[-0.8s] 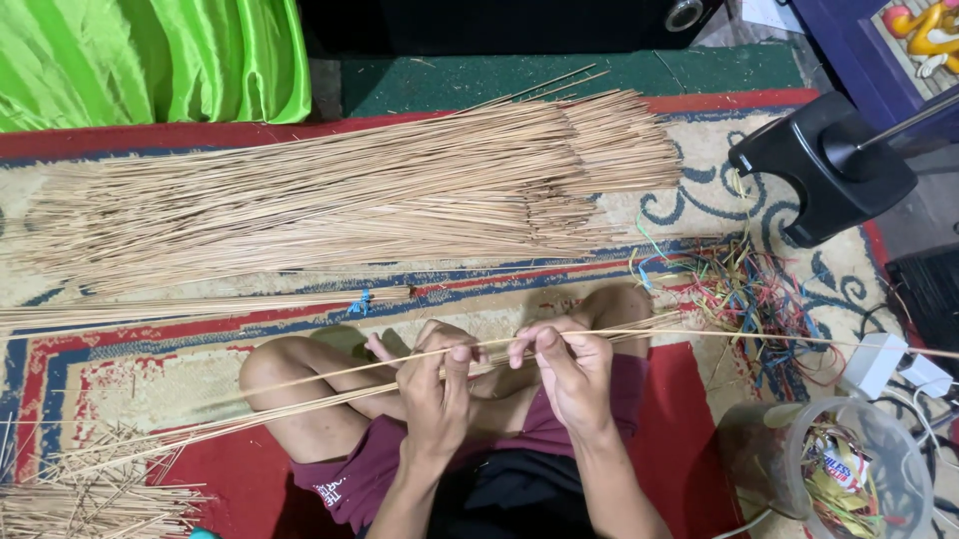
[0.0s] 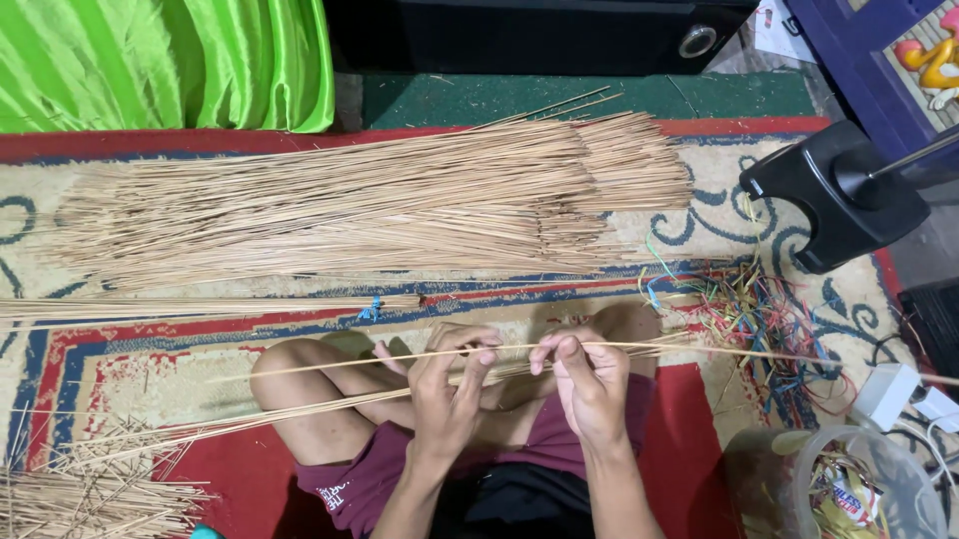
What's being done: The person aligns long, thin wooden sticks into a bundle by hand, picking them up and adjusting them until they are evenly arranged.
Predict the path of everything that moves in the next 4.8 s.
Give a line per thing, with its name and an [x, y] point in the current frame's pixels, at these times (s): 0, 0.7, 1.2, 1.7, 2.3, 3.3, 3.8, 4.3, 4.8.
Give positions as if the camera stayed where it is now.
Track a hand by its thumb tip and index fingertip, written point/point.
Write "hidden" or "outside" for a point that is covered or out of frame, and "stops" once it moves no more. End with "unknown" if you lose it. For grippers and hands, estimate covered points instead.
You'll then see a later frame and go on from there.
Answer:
left hand: [490, 347]/[494, 335] [495, 356]/[503, 355] [478, 354]/[486, 361] [479, 348]/[486, 352] [477, 340]/[492, 346] [502, 351]/[502, 342] [480, 346]/[496, 346] [475, 346]/[495, 351] [460, 340]/[478, 349]
right hand: [564, 345]/[546, 346] [561, 350]/[546, 334] [577, 350]/[562, 338] [577, 346]/[564, 334] [559, 342]/[543, 333] [565, 335]/[548, 328] [533, 350]/[521, 340] [536, 341]/[523, 366] [550, 348]/[536, 338]

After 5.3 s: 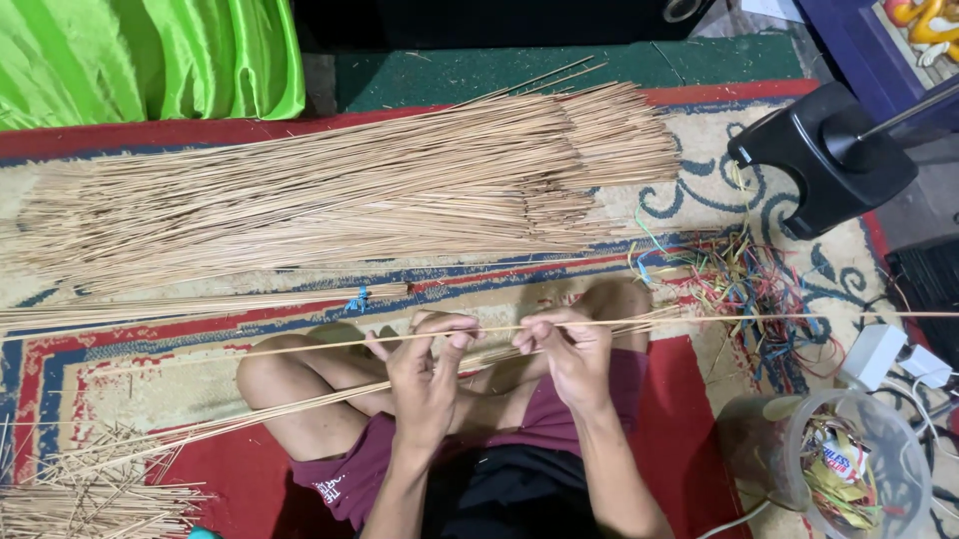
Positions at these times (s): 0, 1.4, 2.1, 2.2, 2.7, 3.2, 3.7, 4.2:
long thin wooden stick: [536, 326] [513, 328] [510, 320] [509, 323] [508, 328] [502, 321] [494, 331] [495, 332]
left hand: [465, 333]/[472, 323] [467, 332]/[493, 333] [481, 332]/[480, 335] [478, 331]/[480, 323] [483, 332]/[496, 331] [466, 326]/[483, 327] [485, 336]/[500, 322] [473, 339]/[488, 353]
right hand: [536, 329]/[525, 321] [543, 327]/[523, 324] [563, 319]/[541, 321] [560, 318]/[540, 322] [546, 319]/[525, 323] [559, 312]/[536, 313] [552, 322]/[531, 326] [546, 332]/[527, 329]

